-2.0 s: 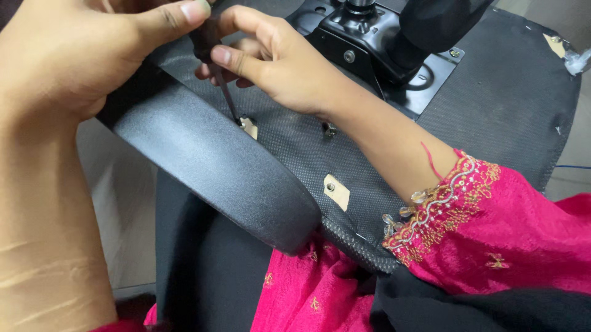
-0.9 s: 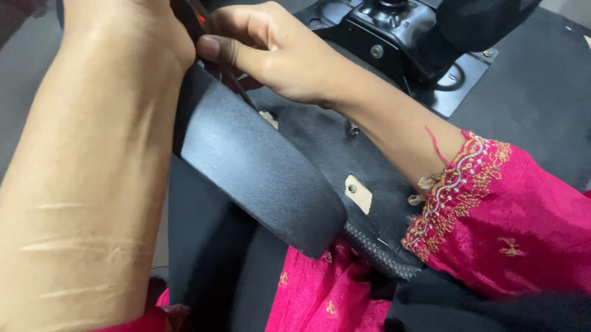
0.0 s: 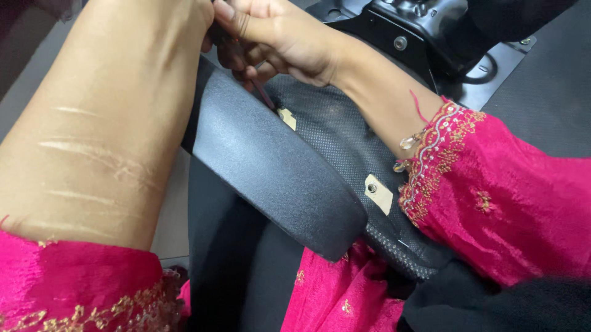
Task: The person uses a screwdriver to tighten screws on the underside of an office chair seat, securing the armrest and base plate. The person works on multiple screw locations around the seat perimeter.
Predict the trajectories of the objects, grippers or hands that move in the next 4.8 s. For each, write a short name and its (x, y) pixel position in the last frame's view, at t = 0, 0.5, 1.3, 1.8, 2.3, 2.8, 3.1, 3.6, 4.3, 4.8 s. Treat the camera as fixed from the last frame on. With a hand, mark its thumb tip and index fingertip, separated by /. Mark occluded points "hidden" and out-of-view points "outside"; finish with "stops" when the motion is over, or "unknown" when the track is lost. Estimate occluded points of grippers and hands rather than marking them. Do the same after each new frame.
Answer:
red and black screwdriver: (222, 37) (205, 14) outside outside outside outside outside outside outside outside
small metal screw: (279, 113) (274, 111) (265, 106) (270, 107) (272, 106) (277, 110) (275, 107) (272, 107) stops
right hand: (223, 3)/(219, 49) (217, 26)/(202, 22) (218, 30)/outside (238, 13)/outside (237, 21)/outside (255, 40)/(236, 11) (247, 31)/outside (229, 36)/outside (237, 8)/outside (227, 29)/(240, 5)

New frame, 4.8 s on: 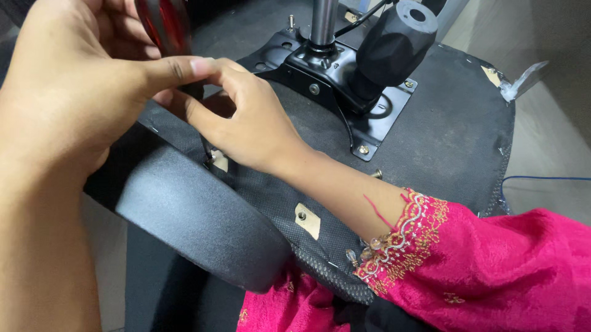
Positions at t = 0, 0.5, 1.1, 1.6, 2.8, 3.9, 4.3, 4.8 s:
red and black screwdriver: (179, 53) (171, 47) (163, 56) (180, 60) (181, 54) (172, 60) (173, 58) (188, 51)
left hand: (197, 56)/(165, 29) (188, 53)/(181, 4) (209, 57)/(180, 33) (207, 68)/(188, 33) (188, 62)/(185, 17) (205, 64)/(183, 22) (208, 67)/(189, 27) (195, 62)/(181, 25)
right hand: (170, 99)/(183, 78) (183, 97)/(178, 80) (168, 104)/(183, 82) (169, 110)/(185, 78) (178, 100)/(184, 74) (161, 112)/(186, 88) (166, 103)/(182, 68) (175, 94)/(176, 54)

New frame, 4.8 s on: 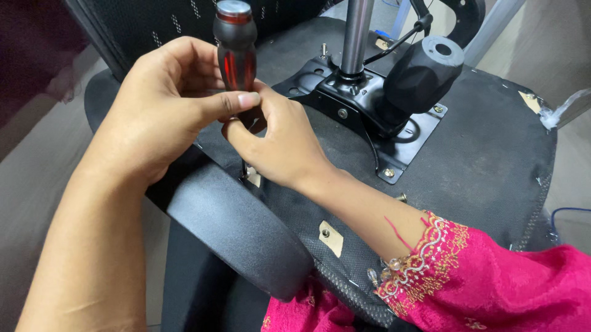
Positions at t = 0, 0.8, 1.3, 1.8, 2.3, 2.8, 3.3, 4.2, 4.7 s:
red and black screwdriver: (241, 89) (223, 95) (221, 88) (219, 89) (225, 84) (234, 90) (228, 92) (245, 97) (240, 94)
left hand: (248, 98)/(238, 70) (244, 101)/(240, 70) (246, 100)/(239, 64) (233, 97)/(237, 51) (245, 89)/(232, 60) (249, 99)/(238, 59) (252, 103)/(253, 68) (249, 105)/(249, 70) (263, 104)/(248, 81)
right hand: (229, 122)/(230, 90) (229, 129)/(226, 97) (224, 126)/(225, 92) (221, 127)/(224, 100) (222, 123)/(232, 99) (232, 125)/(235, 98) (234, 125)/(252, 86) (236, 125)/(249, 100) (228, 129)/(238, 110)

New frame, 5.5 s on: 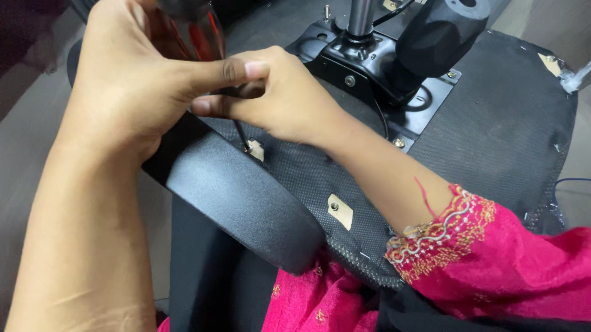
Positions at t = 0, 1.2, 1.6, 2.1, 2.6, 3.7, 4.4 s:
red and black screwdriver: (210, 55) (528, 80) (509, 80) (454, 72) (352, 99) (177, 78) (246, 40)
black office chair: (356, 106) (356, 106) (356, 106) (303, 53) (303, 79) (219, 60) hidden
small metal screw: (249, 149) hidden (261, 102) (261, 102) (261, 102) (261, 102) hidden
left hand: (251, 68)/(212, 27) (284, 75)/(272, 66) (274, 68)/(269, 74) (170, 35)/(168, 31) (155, 1)/(142, 25) (160, 15)/(146, 9) unknown
right hand: (207, 111)/(229, 102) (546, 57)/(524, 78) (521, 61)/(504, 77) (444, 66)/(436, 72) (347, 91)/(338, 99) (155, 71)/(160, 74) (241, 29)/(239, 45)

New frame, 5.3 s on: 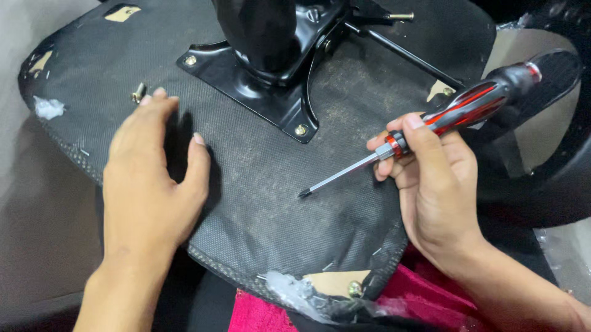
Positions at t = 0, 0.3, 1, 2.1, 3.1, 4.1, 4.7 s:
red and black screwdriver: (429, 126) (427, 127) (419, 124) (419, 156) (405, 186) (417, 195) (381, 216)
black office chair: (263, 65) (271, 85) stops
small metal screw: (139, 92) (153, 87) hidden (266, 97) stops
small metal screw: (355, 290) (355, 290) (355, 290) (355, 290) (355, 290) (368, 314) (371, 319)
left hand: (195, 140)/(164, 98) (175, 97)/(139, 54) unknown
right hand: (417, 121)/(395, 127) (413, 125)/(393, 130) (410, 122)/(388, 127) (396, 167)/(383, 167) (381, 226)/(375, 214) (554, 94)/(400, 192) (584, 160)/(347, 218)

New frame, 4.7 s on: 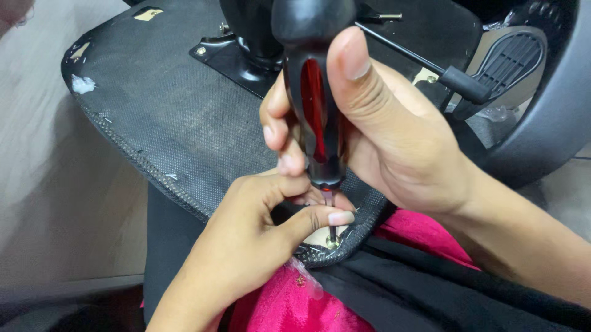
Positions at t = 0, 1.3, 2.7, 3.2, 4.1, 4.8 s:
red and black screwdriver: (320, 129) (372, 137) (402, 172) (410, 188) (432, 203) (405, 177)
small metal screw: (332, 243) (344, 269) (367, 298) (367, 306) stops
left hand: (334, 214)/(344, 201) (334, 215)/(328, 100) (504, 170)/(485, 83) (492, 159)/(463, 129) (525, 224)/(500, 139) (570, 181)/(432, 125)
right hand: (386, 11)/(285, 120) outside/(368, 147) (325, 192)/(363, 181) (347, 222)/(370, 189) (387, 249)/(373, 150) (384, 232)/(367, 172)

